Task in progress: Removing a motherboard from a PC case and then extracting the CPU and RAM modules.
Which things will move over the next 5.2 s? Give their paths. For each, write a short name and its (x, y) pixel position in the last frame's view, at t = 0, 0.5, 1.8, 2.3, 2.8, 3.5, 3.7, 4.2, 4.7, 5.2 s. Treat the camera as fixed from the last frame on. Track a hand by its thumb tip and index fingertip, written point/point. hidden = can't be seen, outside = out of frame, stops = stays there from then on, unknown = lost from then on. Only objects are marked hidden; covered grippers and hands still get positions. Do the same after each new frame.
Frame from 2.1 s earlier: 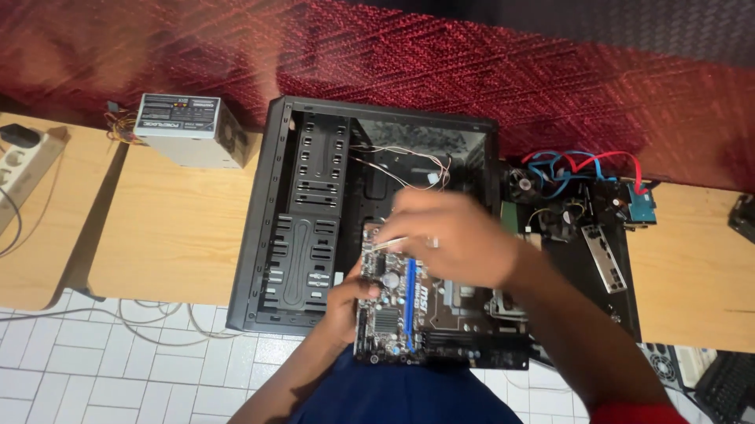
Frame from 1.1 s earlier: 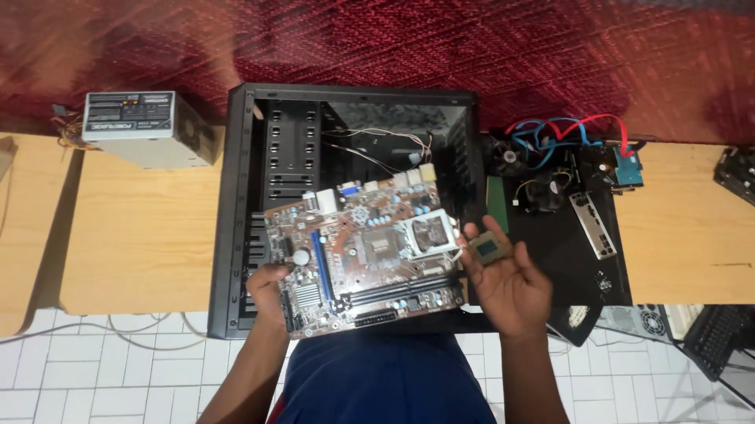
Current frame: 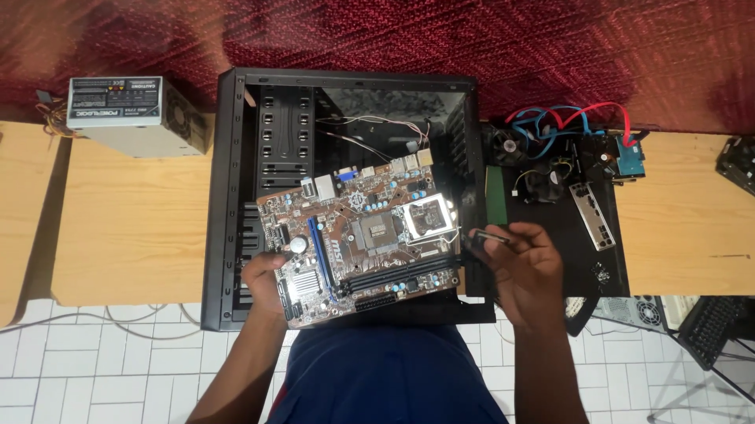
brown MSI motherboard: (359, 240) (358, 239) (361, 240) (359, 239) (364, 243) (361, 240) (360, 240) (360, 237) (368, 242) (375, 239)
square silver and green CPU chip: (492, 237) (483, 238) (470, 249) (468, 246) (472, 247) (467, 248) (456, 247) (446, 249) (387, 235) (384, 232)
left hand: (273, 269)/(301, 241) (278, 265)/(303, 236) (274, 267)/(299, 237) (280, 273)/(300, 248) (282, 278)/(298, 258) (278, 281)/(294, 259) (281, 280)/(297, 258) (280, 280)/(296, 258) (287, 279)/(307, 249) (285, 277)/(296, 249)
right hand: (492, 244)/(510, 224) (504, 238)/(497, 220) (479, 258)/(486, 230) (472, 263)/(485, 241) (471, 263)/(491, 251) (463, 260)/(472, 233) (461, 258)/(466, 234) (451, 261)/(468, 231) (391, 240)/(407, 221) (388, 236)/(404, 221)

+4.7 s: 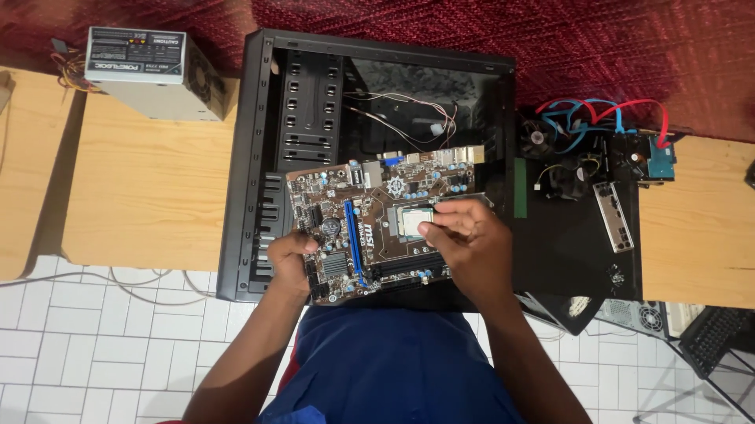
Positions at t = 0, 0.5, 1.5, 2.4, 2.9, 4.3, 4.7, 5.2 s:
brown MSI motherboard: (387, 226) (389, 224) (389, 222) (407, 242) (405, 260) stops
square silver and green CPU chip: (416, 221) (413, 217) (413, 216) (428, 242) (424, 256) (431, 249) stops
left hand: (303, 257)/(324, 229) (296, 255)/(309, 227) (294, 253)/(312, 231) (370, 224)/(321, 151) (418, 264)/(434, 177) (347, 266)/(356, 247) (354, 269)/(343, 278) (355, 270)/(346, 279)
right hand: (421, 226)/(439, 208) (418, 222)/(434, 208) (470, 220)/(515, 181) (458, 297)/(462, 258) (443, 311)/(454, 265) (496, 274)/(504, 263) (506, 268)/(501, 271) (448, 274)/(454, 284)

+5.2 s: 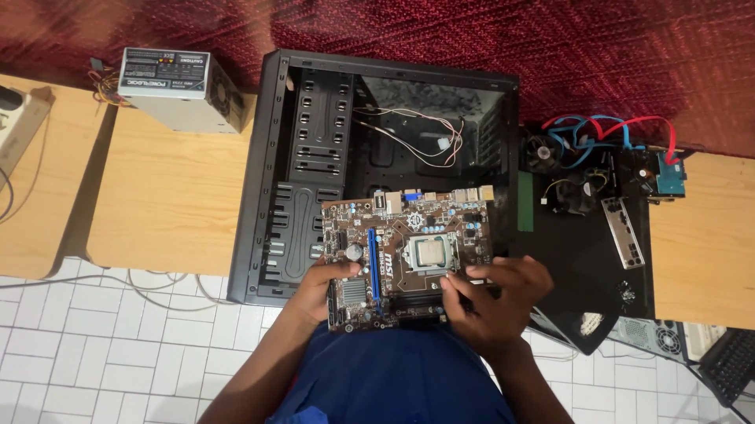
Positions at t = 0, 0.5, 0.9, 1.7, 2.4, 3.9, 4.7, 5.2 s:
left hand: (358, 271)/(349, 279) (357, 269)/(347, 275) (359, 271)/(348, 277) (359, 271)/(356, 276) (358, 271)/(357, 275) (361, 280)/(358, 258) (361, 285)/(361, 260) (360, 272)/(356, 278)
right hand: (446, 274)/(451, 284) (490, 259)/(491, 265) (477, 268)/(479, 270) (476, 269)/(478, 271) (503, 263)/(500, 268) (419, 260)/(464, 275) (434, 262)/(472, 288) (494, 258)/(493, 265)

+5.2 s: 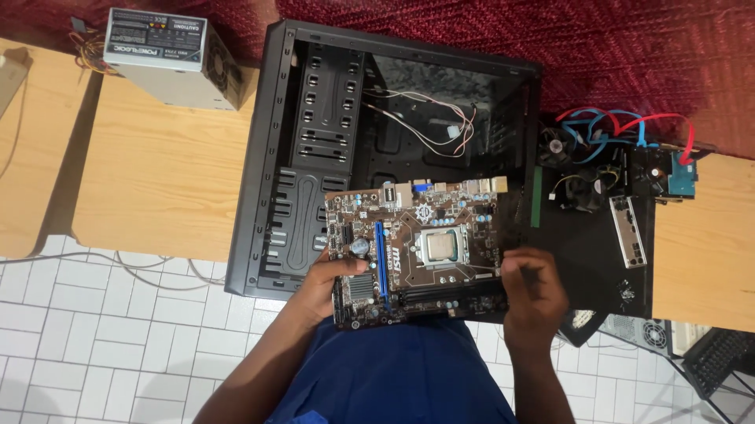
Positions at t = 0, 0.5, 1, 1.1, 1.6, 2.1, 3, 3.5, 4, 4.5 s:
left hand: (365, 266)/(361, 272) (368, 269)/(363, 271) (367, 269)/(362, 272) (369, 269)/(362, 270) (367, 262)/(369, 265) (367, 263)/(362, 269) (360, 269)/(358, 242) (362, 269)/(360, 242) stops
right hand: (509, 259)/(508, 267) (516, 262)/(509, 270) (515, 260)/(510, 268) (512, 260)/(505, 270) (456, 277)/(455, 268) (457, 274)/(472, 256) (429, 270)/(497, 230) (421, 269)/(485, 233) (425, 273)/(480, 235) (422, 273)/(471, 231)

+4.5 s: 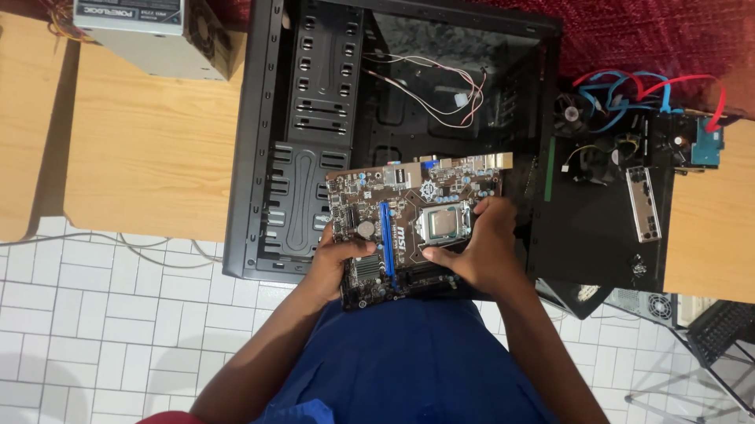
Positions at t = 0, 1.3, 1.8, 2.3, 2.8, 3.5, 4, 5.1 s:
brown MSI motherboard: (420, 230) (428, 238) (434, 240) (441, 245) (461, 241) (448, 247) (459, 255) (466, 235)
square silver and green CPU chip: (442, 223) (451, 238) (452, 240) (461, 245) (479, 249) (462, 250) (470, 258) (479, 238)
left hand: (367, 252)/(364, 227) (355, 257)/(355, 227) (363, 258)/(356, 225) (381, 243)/(368, 195) (455, 246)/(360, 166) (454, 270)/(364, 148) (454, 267)/(397, 158) (460, 267)/(404, 166)
right hand: (427, 255)/(479, 210) (465, 246)/(506, 208) (462, 250)/(512, 216) (499, 254)/(518, 218) (524, 261)/(553, 224) (502, 263)/(529, 230) (511, 269)/(533, 237) (522, 244)/(537, 212)

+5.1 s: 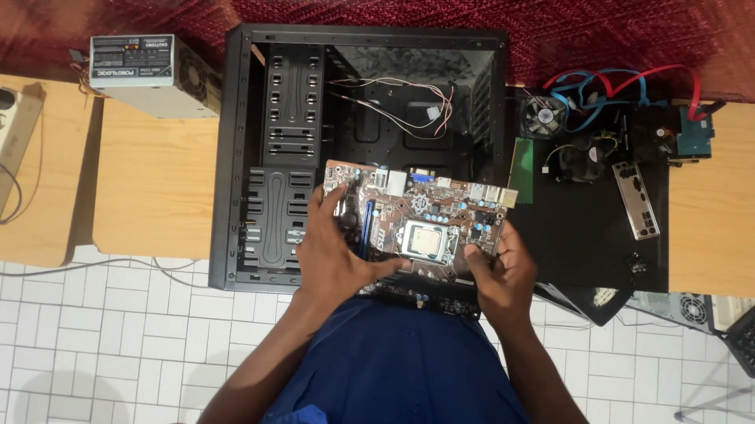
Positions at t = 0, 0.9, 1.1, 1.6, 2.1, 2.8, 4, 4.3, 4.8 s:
square silver and green CPU chip: (425, 240) (422, 243) (426, 244) (439, 247) (449, 236) (442, 231) (445, 228) (438, 232) (441, 236)
left hand: (405, 268)/(341, 179) (401, 235)/(325, 169) (407, 242)/(332, 172) (416, 247)/(344, 173) (376, 238)/(348, 192) (383, 248)/(348, 190) (382, 252)/(352, 193) (366, 245)/(349, 203) (366, 247)/(351, 204)
right hand: (471, 244)/(488, 213) (443, 254)/(481, 212) (449, 256)/(486, 214) (458, 258)/(492, 217) (499, 236)/(495, 204) (494, 235)/(496, 206) (519, 282)/(499, 206) (535, 250)/(516, 206) (516, 187)/(533, 174)

